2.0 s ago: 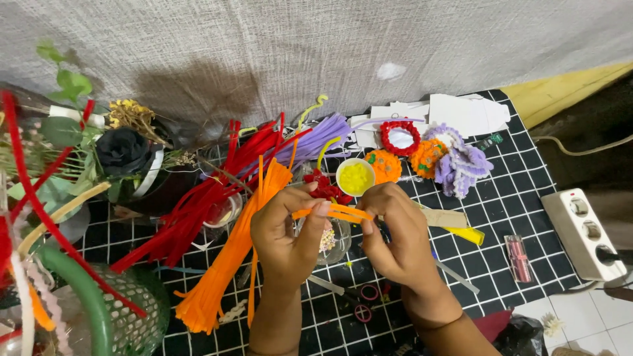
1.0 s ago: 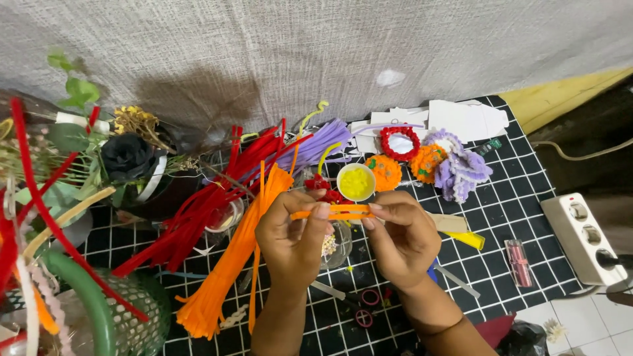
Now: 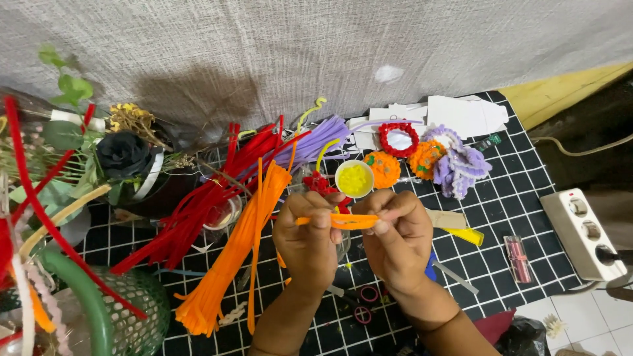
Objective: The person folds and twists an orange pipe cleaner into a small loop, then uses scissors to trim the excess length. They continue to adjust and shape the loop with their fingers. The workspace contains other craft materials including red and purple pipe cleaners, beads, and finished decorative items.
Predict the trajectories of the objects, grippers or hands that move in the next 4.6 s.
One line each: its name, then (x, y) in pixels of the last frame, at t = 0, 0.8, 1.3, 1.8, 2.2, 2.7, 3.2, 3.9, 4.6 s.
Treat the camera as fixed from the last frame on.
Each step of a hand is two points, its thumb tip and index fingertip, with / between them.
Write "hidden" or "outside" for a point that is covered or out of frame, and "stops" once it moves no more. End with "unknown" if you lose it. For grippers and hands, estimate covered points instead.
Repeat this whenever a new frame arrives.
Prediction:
short orange pipe cleaner: (339, 221) (351, 220) (338, 218) (340, 221) (337, 221) (338, 222) (341, 220) (338, 217) (326, 205)
left hand: (330, 213)/(332, 222) (362, 225)/(362, 216) (348, 216)/(350, 215) (353, 222)/(352, 222) (350, 223)/(352, 224) (349, 224)/(350, 224) (352, 221)/(347, 216) (347, 217)/(340, 215) (332, 207)/(324, 217)
right hand: (377, 224)/(382, 223) (391, 213)/(386, 208) (385, 217)/(373, 220) (369, 226)/(378, 219) (368, 227)/(375, 224) (369, 225)/(374, 226) (372, 219)/(377, 222) (360, 221)/(361, 214) (343, 213)/(342, 211)

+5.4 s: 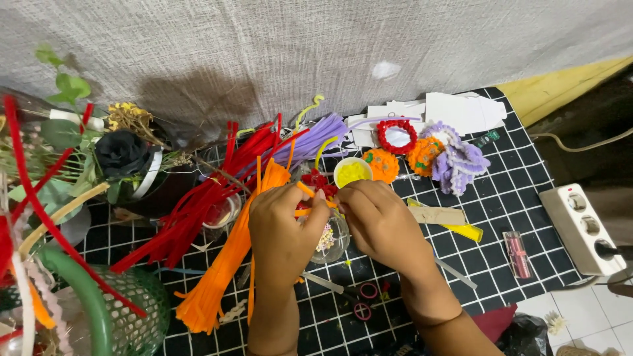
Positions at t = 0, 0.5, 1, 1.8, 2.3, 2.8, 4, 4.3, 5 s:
short orange pipe cleaner: (324, 202) (322, 200) (317, 200) (327, 196) (335, 190) (339, 186) (336, 196) (348, 195) (348, 192)
left hand: (317, 195)/(311, 212) (317, 192)/(312, 205) (306, 188)/(305, 209) (328, 198)/(330, 188) (338, 199)/(334, 192) (345, 192)/(346, 187) (337, 197)/(319, 199) (346, 196)/(327, 201) (333, 197)/(338, 193)
right hand: (343, 204)/(334, 199) (340, 207)/(331, 200) (335, 201)/(324, 200) (342, 199)/(335, 197) (355, 198)/(348, 194) (356, 197)/(351, 192) (347, 206)/(344, 198) (360, 194)/(355, 203) (355, 198)/(352, 193)

